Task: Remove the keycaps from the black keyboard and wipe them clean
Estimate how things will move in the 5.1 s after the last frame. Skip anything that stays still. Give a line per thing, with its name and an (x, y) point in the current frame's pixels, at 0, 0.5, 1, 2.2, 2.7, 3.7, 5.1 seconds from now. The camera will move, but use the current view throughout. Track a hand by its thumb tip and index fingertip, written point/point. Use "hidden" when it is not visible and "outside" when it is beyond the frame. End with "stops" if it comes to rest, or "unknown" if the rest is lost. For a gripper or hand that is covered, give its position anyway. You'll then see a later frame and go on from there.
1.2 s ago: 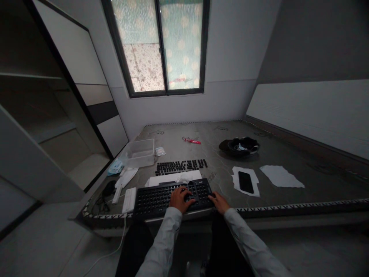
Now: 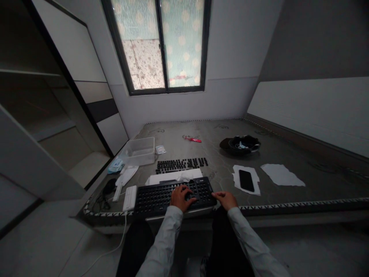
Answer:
black keycap: (214, 194) (213, 194) (214, 193) hidden (216, 193) (218, 181) (207, 164)

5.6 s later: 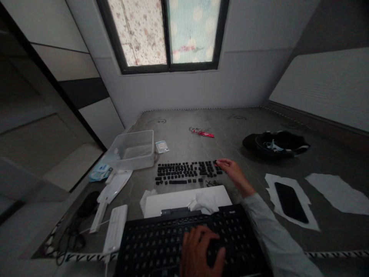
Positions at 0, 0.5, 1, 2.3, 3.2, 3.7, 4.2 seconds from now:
crumpled white wipe: (204, 203) (204, 203) (202, 204) (195, 221) (194, 220) (189, 227) (190, 227)
black keycap: (215, 162) (207, 221) (194, 220) (190, 223) (190, 218) (180, 223) (181, 225)
left hand: (221, 248)/(219, 239) (198, 235)/(195, 222) (193, 224)/(193, 219) (191, 228)/(195, 220) (191, 222)/(190, 219) (184, 224)/(184, 220) (186, 222)/(183, 225)
right hand: (217, 162)/(216, 162) (210, 222)/(208, 220) (208, 210)/(205, 202) (192, 221)/(191, 219) (191, 217)/(188, 220) (190, 230)/(183, 218) (191, 224)/(185, 216)

